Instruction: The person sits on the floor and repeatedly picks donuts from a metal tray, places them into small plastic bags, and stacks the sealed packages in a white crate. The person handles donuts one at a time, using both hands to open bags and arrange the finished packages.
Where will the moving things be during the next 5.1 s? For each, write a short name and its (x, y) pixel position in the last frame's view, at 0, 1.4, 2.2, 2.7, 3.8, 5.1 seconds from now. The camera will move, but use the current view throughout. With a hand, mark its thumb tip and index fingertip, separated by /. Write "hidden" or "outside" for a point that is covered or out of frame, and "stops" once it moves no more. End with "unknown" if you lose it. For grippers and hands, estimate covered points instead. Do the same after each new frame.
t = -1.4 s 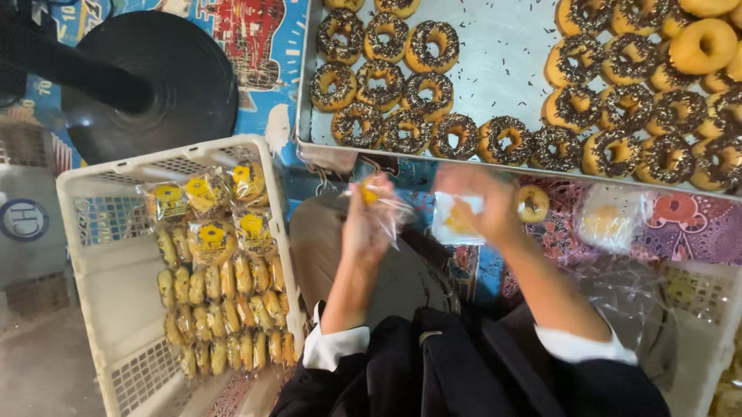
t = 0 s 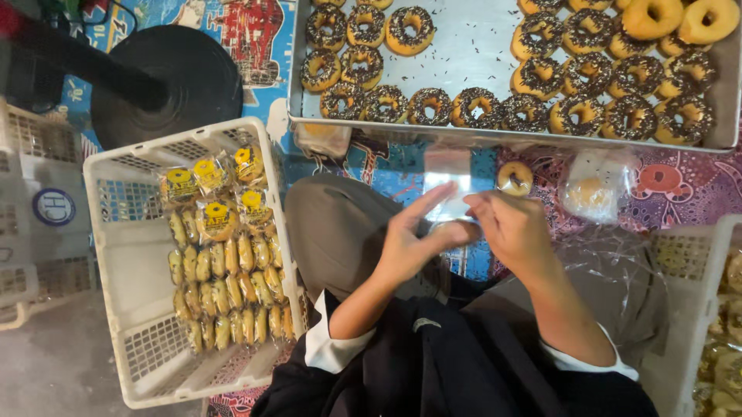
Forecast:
chocolate sprinkle donut: (454, 226) (386, 252) (516, 184) stops
chocolate sprinkle donut: (475, 110) (475, 110) (475, 110) (463, 99) (455, 216) (446, 291)
clear bag with yellow logo: (452, 208) (386, 252) (516, 184) stops
clear bag with yellow logo: hidden hidden (448, 210) (358, 180) (439, 188) (447, 292)
left hand: (437, 207)/(439, 188) (369, 271)/(364, 253) (438, 209)/(427, 160) (347, 177)/(367, 170) (444, 192)/(442, 170) (435, 263)/(457, 256)
right hand: (474, 203)/(467, 196) (405, 254)/(408, 242) (435, 186)/(436, 175) (470, 115)/(477, 120) (481, 216)/(465, 199) (446, 297)/(446, 282)

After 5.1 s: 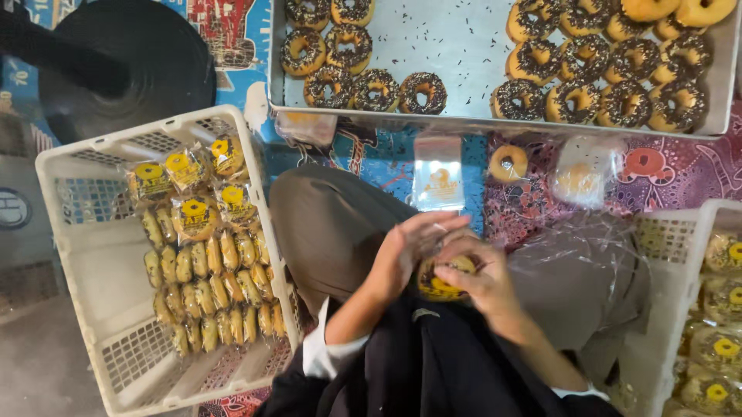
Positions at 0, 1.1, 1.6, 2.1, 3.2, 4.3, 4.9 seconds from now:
chocolate sprinkle donut: (446, 276) (524, 159) stops
chocolate sprinkle donut: (422, 94) (422, 94) (422, 94) (422, 94) (438, 150) (462, 278) (379, 234)
clear bag with yellow logo: (446, 276) (524, 159) stops
left hand: (437, 250)/(459, 242) (430, 181)/(421, 134) (431, 186)/(418, 134) (385, 165)/(382, 155) (443, 156)/(439, 137) (454, 288)/(479, 278) (372, 253)/(364, 240)
right hand: (445, 279)/(445, 264) (475, 150)/(474, 136) (425, 159)/(423, 138) (432, 211)/(426, 163) (458, 186)/(526, 126) (452, 298)/(446, 284) (399, 230)/(402, 224)

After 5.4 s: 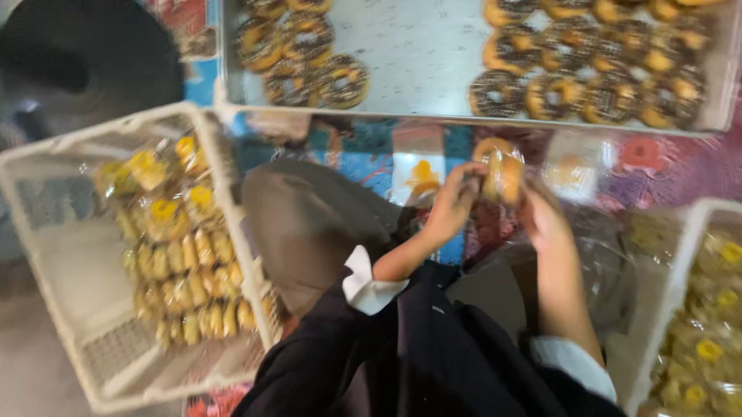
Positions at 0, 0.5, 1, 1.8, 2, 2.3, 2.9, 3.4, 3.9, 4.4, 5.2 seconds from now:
bagged donut: hidden (470, 168) (487, 151) (290, 245) (106, 242) (122, 214) (137, 217) stops
chocolate sprinkle donut: (510, 180) (258, 276) hidden hidden hidden hidden hidden hidden hidden hidden hidden
chocolate sprinkle donut: (501, 177) (258, 271) hidden hidden hidden hidden hidden hidden hidden hidden hidden
chocolate sprinkle donut: (492, 176) (262, 269) (232, 239) (234, 246) stops
chocolate sprinkle donut: (341, 82) (341, 82) (341, 82) (341, 82) (341, 82) (341, 82) (341, 82) (341, 82) (341, 82) (413, 161) (442, 189)
clear bag with yellow logo: hidden hidden hidden hidden hidden hidden hidden (431, 171) (317, 145) (341, 135) (435, 187)
left hand: (482, 188)/(482, 167) (263, 300)/(247, 259) (237, 248)/(195, 242) (260, 254)/(256, 226) (103, 257)/(92, 251) (126, 226)/(116, 225) (419, 172)/(408, 127) (416, 180)/(407, 126) (305, 135)/(329, 128) (320, 127)/(343, 113) (427, 170)/(435, 159)
right hand: (518, 184)/(511, 174) (370, 272)/(354, 276) (488, 154)/(498, 145) (342, 270)/(322, 252) (360, 259)/(353, 227) (439, 250)/(442, 226) (409, 148)/(409, 132) (415, 154)/(410, 137) (398, 137)/(389, 114) (409, 173)/(466, 77) (463, 167)/(459, 156)

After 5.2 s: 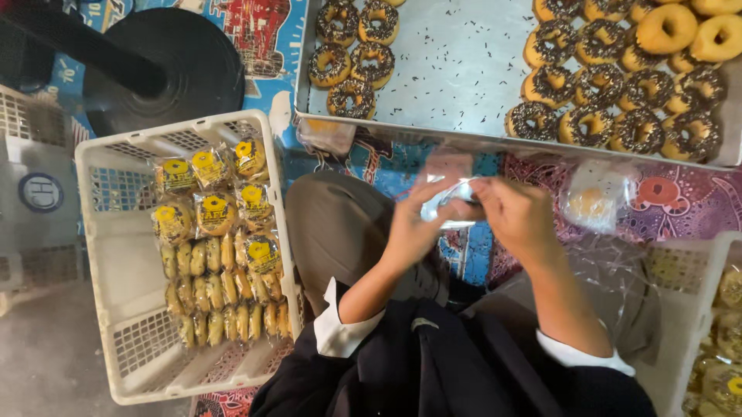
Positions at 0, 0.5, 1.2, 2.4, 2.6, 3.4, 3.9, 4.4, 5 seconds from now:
chocolate sprinkle donut: (457, 208) (403, 223) (344, 239) (507, 215) stops
large plastic pack of bags: (597, 196) (597, 196) (597, 196) (577, 207) (580, 210) (529, 252) hidden hidden hidden
small plastic pack of bags: (326, 136) (326, 136) (326, 136) (324, 141) (342, 150) (513, 264) hidden hidden hidden
clear bag with yellow logo: (452, 203) (397, 221) (344, 238) (508, 215) stops
left hand: (444, 189)/(452, 181) (466, 300)/(476, 290) (332, 255)/(329, 253) (315, 126)/(303, 112) (328, 128)/(319, 114) (509, 269)/(505, 230) (463, 239)/(461, 220) (446, 219)/(430, 170) (433, 189)/(420, 167)
right hand: (477, 188)/(474, 178) (524, 253)/(523, 240) (376, 245)/(377, 243) (579, 185)/(617, 183) (586, 193)/(601, 197) (542, 253)/(522, 245) (685, 168)/(685, 163) (544, 206)/(541, 189) (451, 208)/(446, 198)

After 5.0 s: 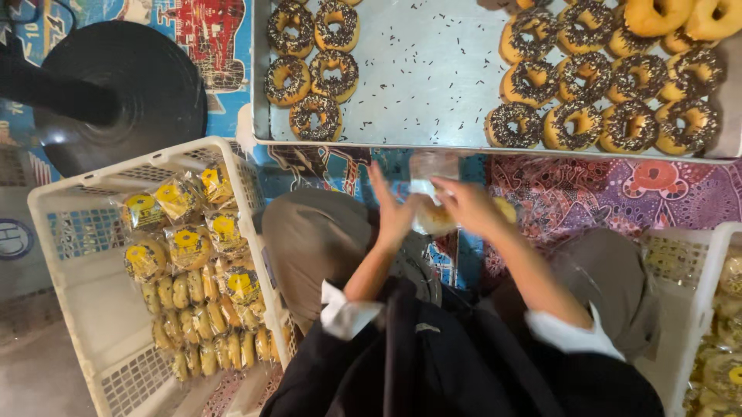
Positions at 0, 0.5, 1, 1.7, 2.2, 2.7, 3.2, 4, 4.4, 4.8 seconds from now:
chocolate sprinkle donut: (584, 78) (584, 78) (575, 62) (437, 194) (409, 195) (443, 263) (434, 314) (484, 224) (496, 196) (509, 180)
chocolate sprinkle donut: (572, 126) (553, 119) (458, 111) stops
chocolate sprinkle donut: (514, 125) (503, 120) (385, 94) stops
clear bag with yellow logo: (432, 206) (363, 214) (370, 194) (394, 184) (401, 192) (442, 266) (433, 315) (484, 224) (496, 196) (509, 180)
left hand: (414, 190)/(397, 169) (335, 192)/(356, 188) (343, 179)/(371, 173) (400, 181)/(404, 164) (418, 193)/(417, 177) (437, 251)/(446, 251) (406, 275)/(435, 272) (415, 306)/(406, 275) (429, 245)/(427, 228) (433, 213)/(416, 166)
right hand: (433, 208)/(427, 197) (575, 120)/(581, 121) (542, 99)/(608, 16) (438, 228)/(512, 166) (446, 236)/(477, 193) (466, 257)/(456, 242) (433, 308)/(433, 296) (479, 228)/(483, 205) (487, 215)/(505, 171) (451, 184)/(460, 163)

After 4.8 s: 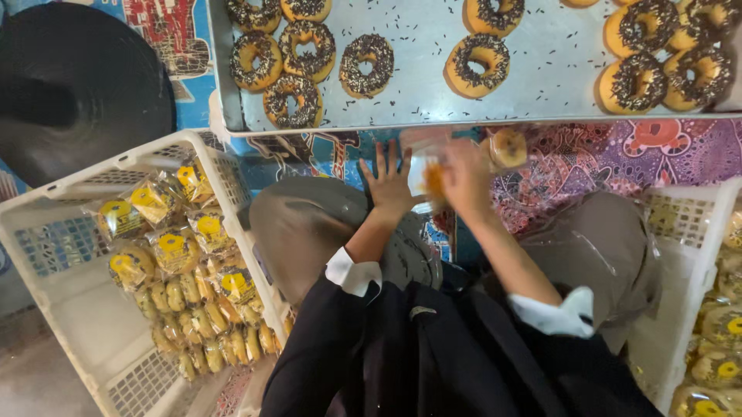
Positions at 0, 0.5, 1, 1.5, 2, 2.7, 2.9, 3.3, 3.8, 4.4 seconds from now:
chocolate sprinkle donut: (507, 147) (507, 147) (507, 147) (507, 147) (507, 147) (507, 147) (507, 147) (507, 147) (507, 147) (514, 169)
chocolate sprinkle donut: (477, 65) (477, 65) (476, 64) (442, 210) (439, 198) (470, 316) (473, 314) (354, 236) (483, 187) (498, 181)
clear bag with yellow logo: (507, 147) (507, 147) (507, 147) (507, 147) (507, 147) (507, 147) (507, 147) (507, 147) (507, 147) (514, 169)
left hand: (426, 197)/(405, 149) (410, 171)/(390, 148) (354, 166)/(384, 152) (406, 188)/(415, 169) (434, 200)/(437, 185) (462, 326)/(480, 321) (469, 320)/(487, 313) (345, 267)/(345, 265) (460, 211)/(452, 196) (487, 206)/(481, 173)
right hand: (443, 166)/(451, 143) (420, 190)/(422, 174) (462, 104)/(517, 20) (451, 242)/(526, 183) (471, 239)/(529, 182) (532, 263)/(522, 222) (475, 325)/(461, 288) (387, 243)/(381, 234) (485, 195)/(489, 181) (540, 160)/(515, 166)

